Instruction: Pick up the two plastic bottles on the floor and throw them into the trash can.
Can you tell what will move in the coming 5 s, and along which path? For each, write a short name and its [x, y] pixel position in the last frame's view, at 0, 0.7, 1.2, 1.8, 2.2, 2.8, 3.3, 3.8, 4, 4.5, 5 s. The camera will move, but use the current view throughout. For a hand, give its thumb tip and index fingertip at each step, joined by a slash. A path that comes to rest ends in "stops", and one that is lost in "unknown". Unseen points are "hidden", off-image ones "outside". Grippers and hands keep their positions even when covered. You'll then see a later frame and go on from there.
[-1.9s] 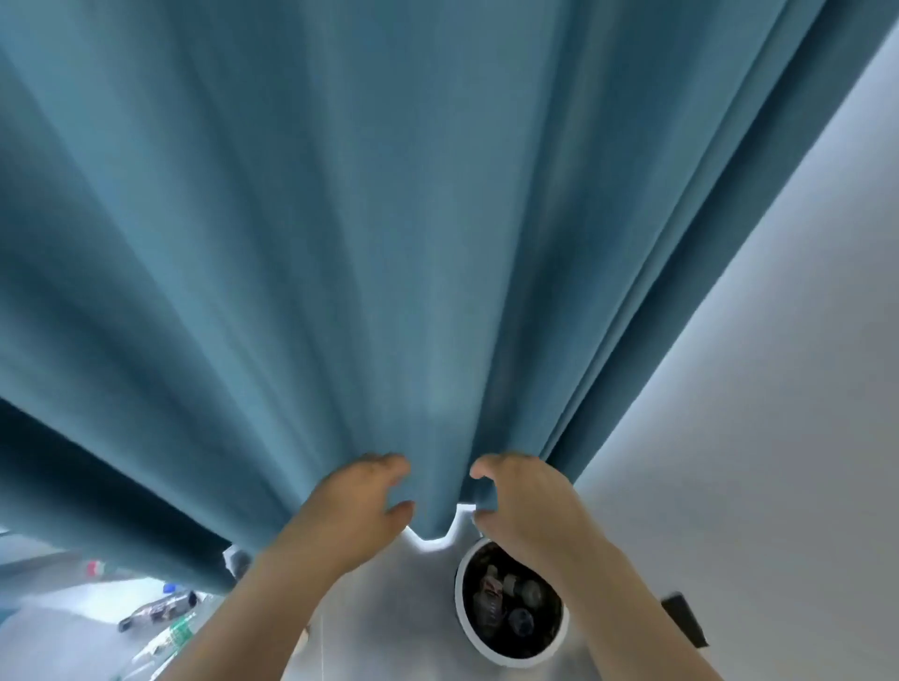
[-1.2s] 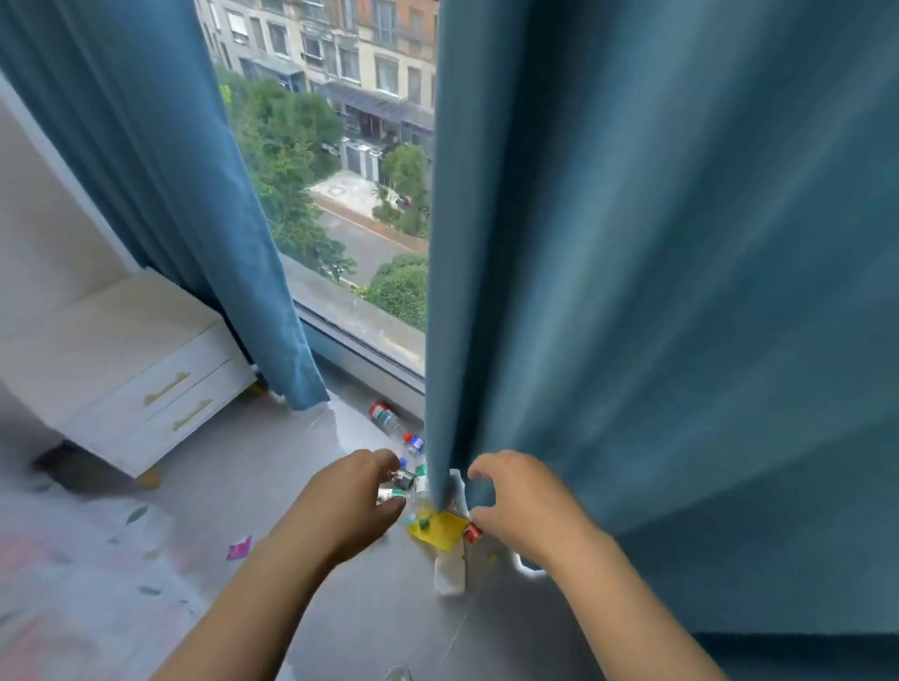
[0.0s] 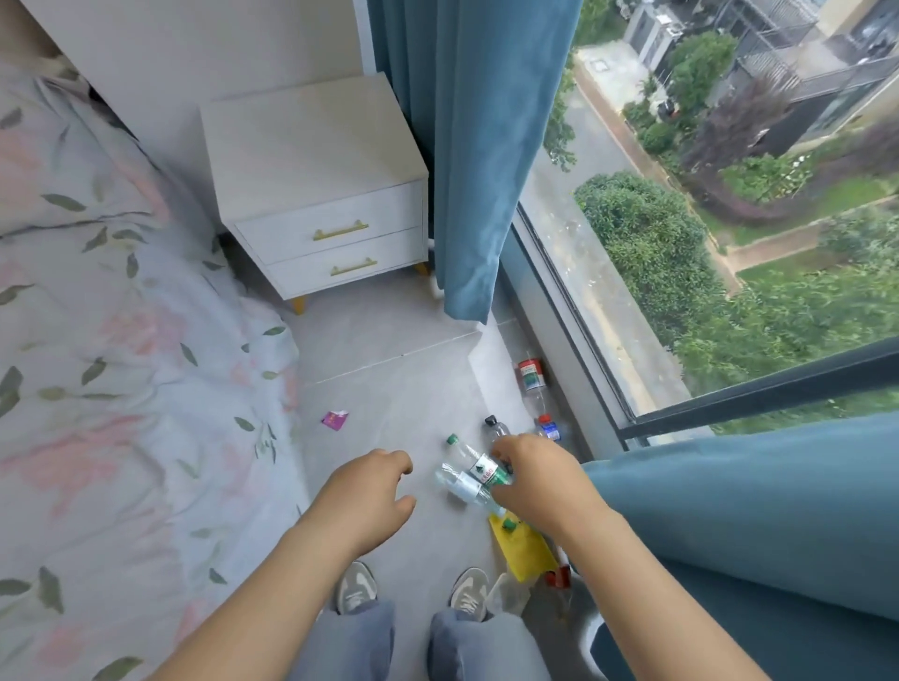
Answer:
clear bottle with pale blue label: [465, 487] [465, 487] [465, 487] [465, 487] [461, 492] [460, 495] [446, 493] [420, 455] [422, 428] [412, 347] hidden
green-capped bottle with green and white label: [480, 465] [480, 465] [480, 465] [480, 465] [480, 461] [478, 462] [478, 453] [475, 417] [472, 397] [489, 328] outside
left hand: [414, 484]/[415, 458] [377, 432]/[376, 421] [375, 455]/[375, 445] [424, 473]/[427, 456] [445, 484]/[449, 464] [443, 494]/[445, 473] [436, 495]/[435, 470] [431, 444]/[421, 427] [431, 414]/[420, 397] [418, 326]/[406, 309] outside
right hand: [498, 477]/[491, 451] [413, 424]/[408, 408] [420, 459]/[414, 443] [476, 468]/[475, 452] [482, 474]/[485, 454] [477, 483]/[484, 463] [473, 473]/[483, 459] [465, 437]/[479, 421] [463, 413]/[475, 398] [477, 341]/[493, 331] outside

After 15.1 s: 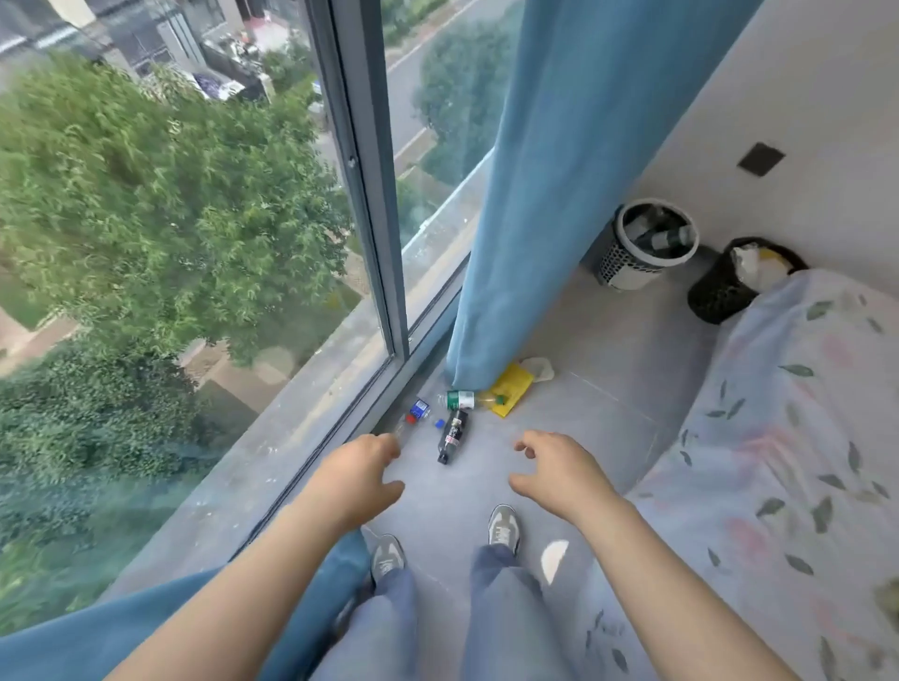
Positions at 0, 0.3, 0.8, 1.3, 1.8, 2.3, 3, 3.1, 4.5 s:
red-capped bottle with red and white label: [402, 428] [402, 428] [402, 428] [402, 428] [392, 440] [399, 444] [422, 458] [429, 461] [878, 360]
dark bottle with black cap and label: [452, 435] [452, 435] [452, 435] [452, 435] [452, 435] [453, 431] [460, 465] [462, 471] outside
left hand: [399, 472]/[398, 447] [416, 471]/[415, 448] [417, 461]/[410, 445] [394, 456]/[386, 448] [395, 464]/[379, 445] [401, 461]/[386, 450] [425, 475]/[409, 459] [431, 480]/[415, 461] outside
right hand: [515, 472]/[514, 441] [520, 487]/[526, 458] [490, 470]/[500, 452] [451, 461]/[463, 445] [438, 455]/[451, 428] [438, 452]/[449, 420] [470, 466]/[478, 461] [473, 471]/[482, 472] outside

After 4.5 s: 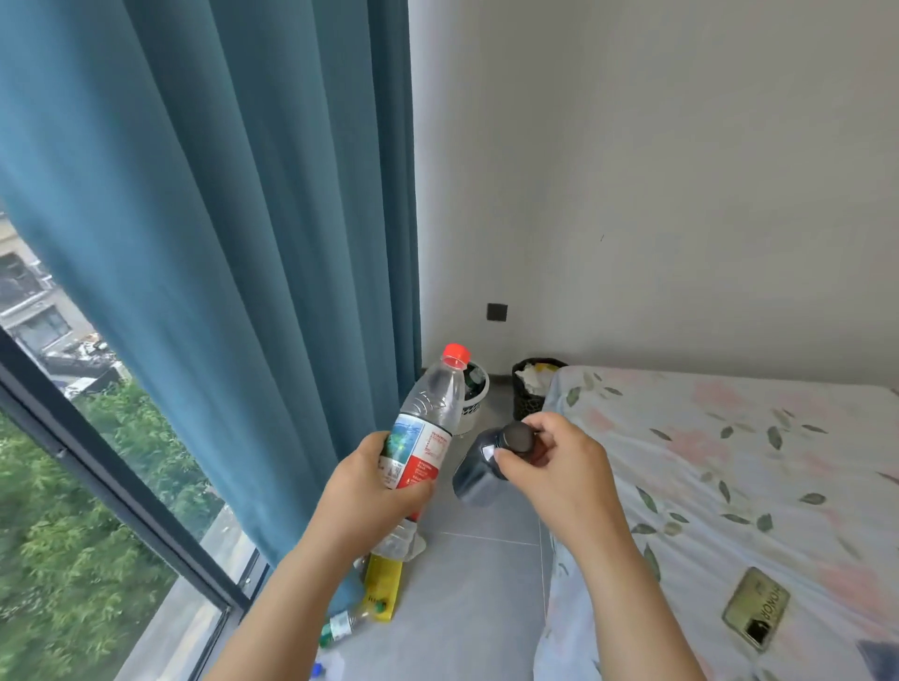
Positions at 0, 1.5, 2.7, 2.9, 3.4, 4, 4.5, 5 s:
red-capped bottle with red and white label: [419, 449] [466, 297] [429, 342] [430, 351] [444, 376] [449, 390] [439, 394] [439, 394]
dark bottle with black cap and label: [490, 465] [527, 273] [480, 292] [481, 296] [486, 320] [480, 342] [471, 353] [453, 360]
left hand: [433, 483]/[407, 442] [481, 267]/[464, 259] [443, 284]/[430, 288] [448, 290]/[434, 293] [464, 301]/[448, 316] [452, 329]/[442, 333] [440, 336]/[433, 334] [430, 328]/[423, 330]
right hand: [496, 453]/[512, 438] [534, 245]/[539, 237] [484, 261]/[489, 257] [484, 266]/[489, 262] [487, 288]/[493, 285] [481, 310]/[484, 308] [468, 320]/[470, 317] [460, 319]/[457, 320]

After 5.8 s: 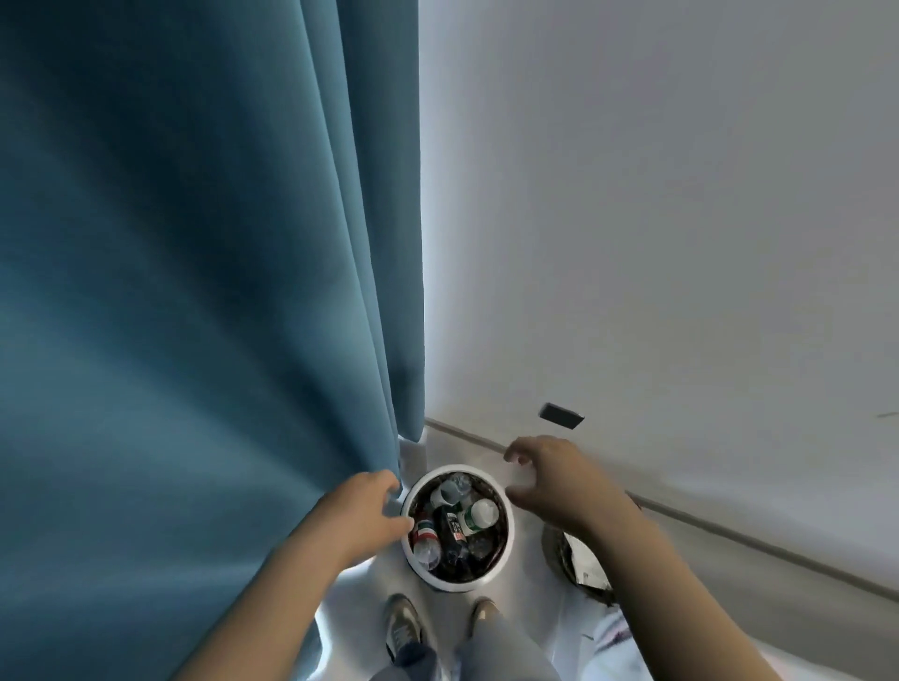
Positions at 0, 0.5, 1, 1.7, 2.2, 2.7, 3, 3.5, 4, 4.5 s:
left hand: [415, 511]/[403, 482] [470, 430]/[447, 388] [300, 629]/[247, 600] unknown
right hand: [507, 482]/[500, 450] [573, 394]/[549, 347] [403, 503]/[339, 469] unknown

